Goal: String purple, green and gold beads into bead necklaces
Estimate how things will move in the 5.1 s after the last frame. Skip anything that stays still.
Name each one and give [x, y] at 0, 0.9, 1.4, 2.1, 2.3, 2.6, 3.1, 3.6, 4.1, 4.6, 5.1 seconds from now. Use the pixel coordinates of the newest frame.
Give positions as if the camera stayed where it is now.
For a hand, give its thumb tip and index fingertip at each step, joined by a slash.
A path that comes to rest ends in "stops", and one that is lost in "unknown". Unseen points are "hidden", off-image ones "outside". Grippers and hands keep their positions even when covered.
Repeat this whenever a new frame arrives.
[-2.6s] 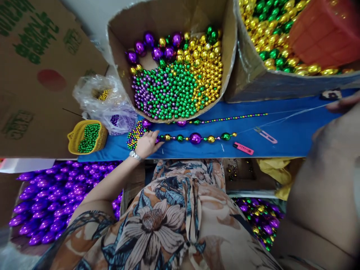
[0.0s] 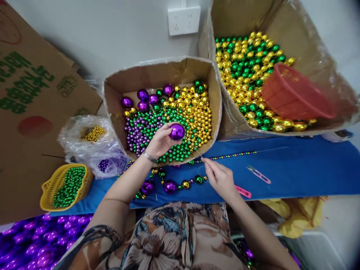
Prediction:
purple, green and gold bead necklace strand: [170, 186] [170, 186] [170, 186] [170, 186] [170, 186] [170, 186] [170, 186] [170, 186] [181, 187] [179, 185] [178, 187]
long beading needle: [199, 153] [199, 158] [203, 153] [198, 149] [197, 148] [198, 148] [210, 165] [219, 152] [320, 152] [340, 152] [306, 152]
large purple bead: [177, 132] [189, 150] [206, 157] [206, 157] [205, 158] [206, 158] [210, 170] [216, 171] [215, 171] [213, 171] [217, 178]
small green bead: hidden hidden hidden [194, 141] [193, 141] [198, 144] [212, 158] [222, 168] [229, 176] [233, 175] [233, 175]
left hand: [173, 130]/[178, 124] [193, 157]/[192, 142] [188, 130]/[190, 128] [191, 136]/[194, 134] [190, 135]/[192, 135] [193, 139]/[194, 137] [213, 165]/[214, 165] [215, 165]/[217, 155] [221, 174]/[220, 171] [216, 183]/[218, 169] [215, 174]/[216, 162]
right hand: [207, 166]/[202, 159] [207, 168]/[202, 162] [213, 168]/[209, 164] [213, 169]/[209, 165] [213, 170]/[209, 165] [214, 170]/[210, 165] [221, 174]/[216, 169] [223, 167]/[216, 163] [294, 164]/[281, 159] [312, 159]/[298, 155] [287, 162]/[274, 157]

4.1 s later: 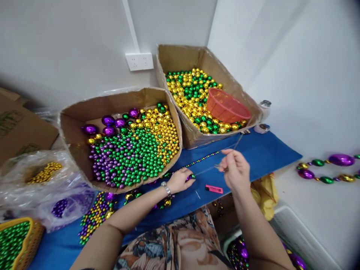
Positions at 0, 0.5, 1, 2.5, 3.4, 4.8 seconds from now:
purple, green and gold bead necklace strand: [160, 204] [157, 203] [155, 205] [152, 204] stops
long beading needle: [238, 143] [250, 140] [233, 145] [182, 158] [179, 164] [179, 157]
large purple bead: [188, 178] [187, 179] [191, 185] stops
medium gold bead: hidden hidden hidden [163, 139] [167, 156] [188, 164]
left hand: [194, 180]/[193, 177] [192, 189]/[192, 175] [187, 180]/[187, 169] [162, 136]/[165, 134] [170, 158]/[168, 150] [161, 142]/[164, 140]
right hand: [229, 154]/[222, 153] [239, 148]/[234, 148] [226, 154]/[220, 153] [190, 170]/[186, 166] [188, 173]/[185, 169] [193, 171]/[191, 169]

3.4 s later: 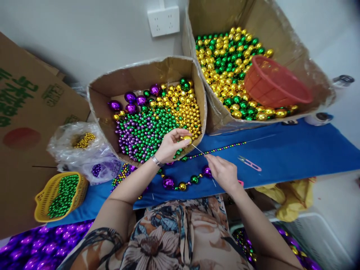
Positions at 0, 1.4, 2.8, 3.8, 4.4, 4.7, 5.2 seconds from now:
purple, green and gold bead necklace strand: [168, 182] [168, 182] [168, 182] [168, 182] [168, 182] [174, 193] [189, 188]
long beading needle: [199, 150] [200, 142] [194, 150] [197, 145] [216, 159] [218, 157] [300, 140]
medium gold bead: [187, 140] [209, 152] [200, 155] [206, 150] [215, 160] stops
small purple bead: hidden hidden [150, 122] [190, 139] hidden hidden hidden
left hand: [191, 142]/[189, 133] [181, 124]/[184, 122] [150, 125]/[151, 123] [191, 141]/[190, 136] [217, 153]/[218, 153] [222, 160]/[222, 159] [225, 155]/[221, 156]
right hand: [208, 160]/[205, 155] [214, 159]/[212, 156] [205, 162]/[203, 159] [215, 157]/[211, 152] [219, 163]/[217, 161] [224, 161]/[223, 155] [294, 137]/[288, 139]

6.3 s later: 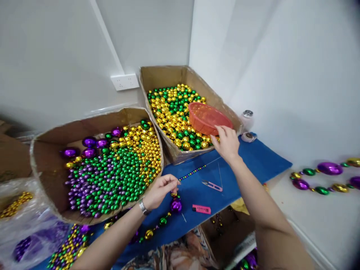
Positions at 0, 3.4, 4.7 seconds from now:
purple, green and gold bead necklace strand: [141, 237] [166, 167] [109, 243]
red plastic basket: [209, 120] hidden [190, 90]
left hand: [178, 181]/[179, 185] [174, 191]/[174, 198] [162, 195]/[162, 200]

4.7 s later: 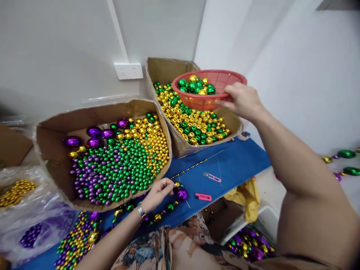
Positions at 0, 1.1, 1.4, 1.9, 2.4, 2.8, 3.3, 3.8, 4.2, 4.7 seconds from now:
purple, green and gold bead necklace strand: [149, 218] [137, 225] [136, 225] [136, 225] [137, 224] [138, 225] [137, 225] [145, 221] [151, 220] [143, 221]
red plastic basket: [208, 89] [125, 103] [125, 95] [123, 97] [141, 97] [162, 80] [198, 117] [208, 119] stops
scoop of green and gold beads: [196, 86] [143, 116] [143, 114] [138, 128] stops
left hand: [174, 184]/[172, 189] [164, 184]/[165, 188] [163, 183]/[163, 186] [161, 180]/[162, 183] [159, 173]/[159, 176] [158, 171]/[158, 174] [159, 178]/[161, 180] [163, 176]/[162, 177] [171, 171]/[167, 173] [165, 165]/[161, 168]
right hand: [214, 101]/[219, 96] [135, 95]/[146, 98] [138, 88]/[147, 91] [139, 92]/[147, 97] [163, 95]/[166, 103] [187, 93]/[184, 99] [201, 124]/[204, 119] [216, 160]/[214, 159] [216, 159]/[213, 155] [206, 157]/[205, 155]

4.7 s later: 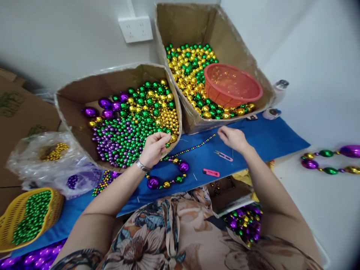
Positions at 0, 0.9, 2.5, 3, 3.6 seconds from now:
purple, green and gold bead necklace strand: [153, 183] [148, 186] [136, 195] [160, 183] [161, 180]
left hand: [173, 135]/[169, 139] [182, 144]/[180, 147] [190, 114]/[181, 123] [190, 159]/[186, 163] [186, 155]/[183, 161]
right hand: [220, 133]/[219, 132] [181, 136]/[180, 136] unknown

